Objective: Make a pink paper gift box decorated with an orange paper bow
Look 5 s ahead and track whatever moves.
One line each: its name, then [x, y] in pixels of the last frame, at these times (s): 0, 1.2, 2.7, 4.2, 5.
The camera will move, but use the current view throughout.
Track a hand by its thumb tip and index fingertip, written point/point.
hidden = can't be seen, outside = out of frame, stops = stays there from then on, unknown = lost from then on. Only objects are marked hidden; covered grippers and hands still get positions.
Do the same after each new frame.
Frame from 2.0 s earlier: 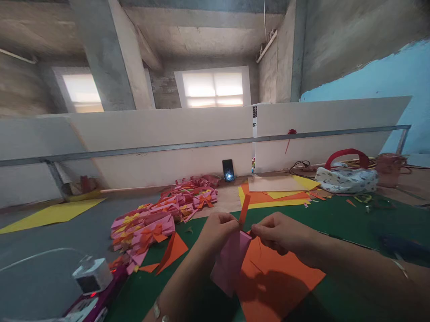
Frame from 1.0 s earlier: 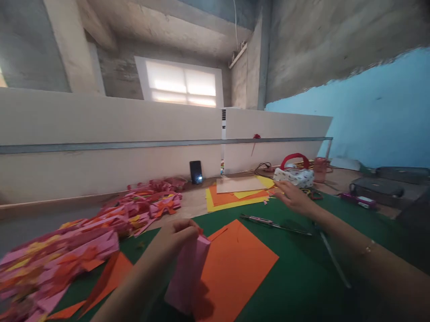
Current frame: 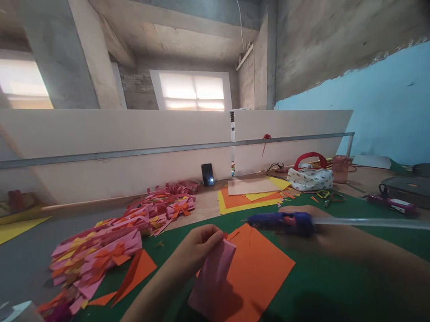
pink paper gift box: [212, 276] [214, 274] [226, 256] [231, 270] [229, 274]
blue hot glue gun: hidden [250, 235] hidden [348, 223] [348, 223]
left hand: [228, 231]/[221, 247] [228, 254]/[227, 243] [230, 259]/[228, 239] [232, 251]/[236, 245] [229, 260]/[233, 253]

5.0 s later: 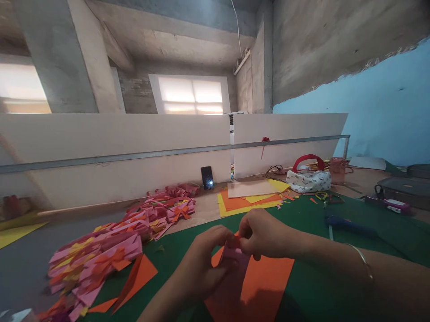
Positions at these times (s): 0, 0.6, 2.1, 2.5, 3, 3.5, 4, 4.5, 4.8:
pink paper gift box: [232, 276] [231, 272] [231, 271] [231, 272] [232, 270] [230, 242] [233, 248] [236, 255] [231, 250]
left hand: [231, 262]/[235, 255] [238, 257]/[232, 252] [226, 257]/[232, 252] [230, 258]/[238, 253] [230, 255]/[235, 249] [231, 255]/[235, 238] [238, 260]/[243, 251] [246, 268]/[246, 257] [245, 257]/[242, 250]
right hand: [248, 246]/[246, 256] [247, 239]/[240, 243] [240, 247]/[234, 239] [243, 249]/[235, 241] [244, 243]/[243, 247] [242, 238]/[249, 241] [243, 239]/[249, 246] [244, 250]/[248, 258] [245, 248]/[237, 243]

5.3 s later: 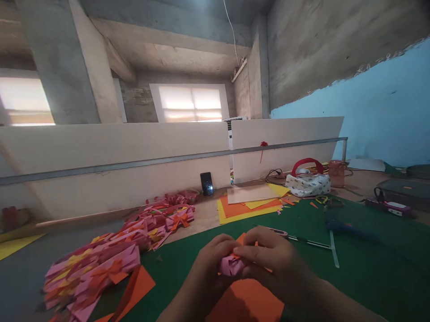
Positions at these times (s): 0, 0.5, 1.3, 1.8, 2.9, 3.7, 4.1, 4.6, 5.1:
pink paper gift box: [231, 266] [233, 273] [223, 223] [217, 230] [219, 239] [213, 236] stops
narrow orange paper strip: hidden hidden [225, 222] hidden [219, 234] [215, 240] [213, 235] stops
left hand: [250, 273]/[245, 264] [245, 269]/[249, 263] [200, 225]/[196, 217] [207, 237]/[208, 227] [215, 243]/[217, 235] [208, 238]/[203, 228] [208, 236]/[204, 223] [208, 241]/[205, 229] [210, 246]/[200, 218]
right hand: [242, 265]/[233, 256] [241, 269]/[236, 275] [226, 215]/[233, 207] [230, 213]/[232, 216] [224, 243]/[223, 221] [229, 217]/[224, 219] [227, 239]/[219, 219] [230, 232]/[220, 225] [226, 230]/[221, 218]

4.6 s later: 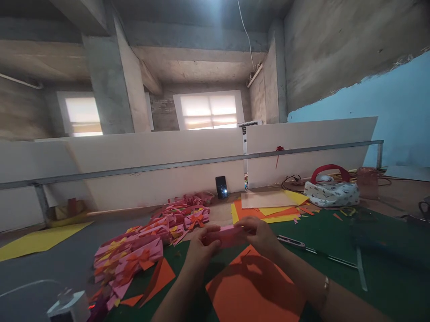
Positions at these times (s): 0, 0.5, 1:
left hand: [222, 242]/[219, 231] [224, 247]/[215, 220] [224, 253]/[228, 231]

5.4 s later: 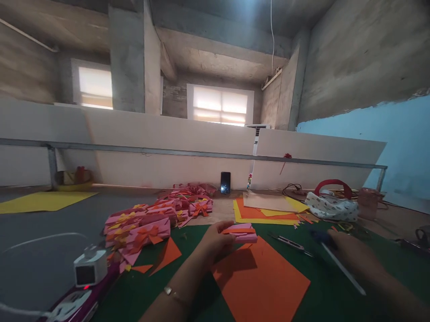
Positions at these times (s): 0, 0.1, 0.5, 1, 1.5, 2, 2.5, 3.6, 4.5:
pink paper gift box: [241, 234] [241, 234] [237, 229] [235, 223] [233, 225] [233, 225] [231, 225] [232, 226] [224, 222]
narrow orange paper strip: [240, 231] [240, 232] [237, 229] [235, 226] [234, 229] [234, 229] [231, 224] [232, 230] [228, 220]
left hand: [237, 239]/[235, 224] [236, 241]/[236, 223] [231, 238]/[233, 219] [234, 233]/[233, 215] [231, 233]/[228, 212] [233, 232]/[227, 212] [233, 230]/[220, 211] [237, 230]/[222, 211] [225, 227]/[214, 214]

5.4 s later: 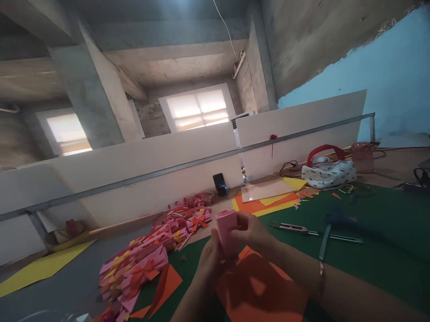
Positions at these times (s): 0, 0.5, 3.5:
pink paper gift box: [228, 234] [239, 236] [214, 247]
large orange paper sheet: [261, 286] [261, 286] [258, 316]
right hand: [228, 235]/[224, 222] [233, 223]/[230, 218] outside

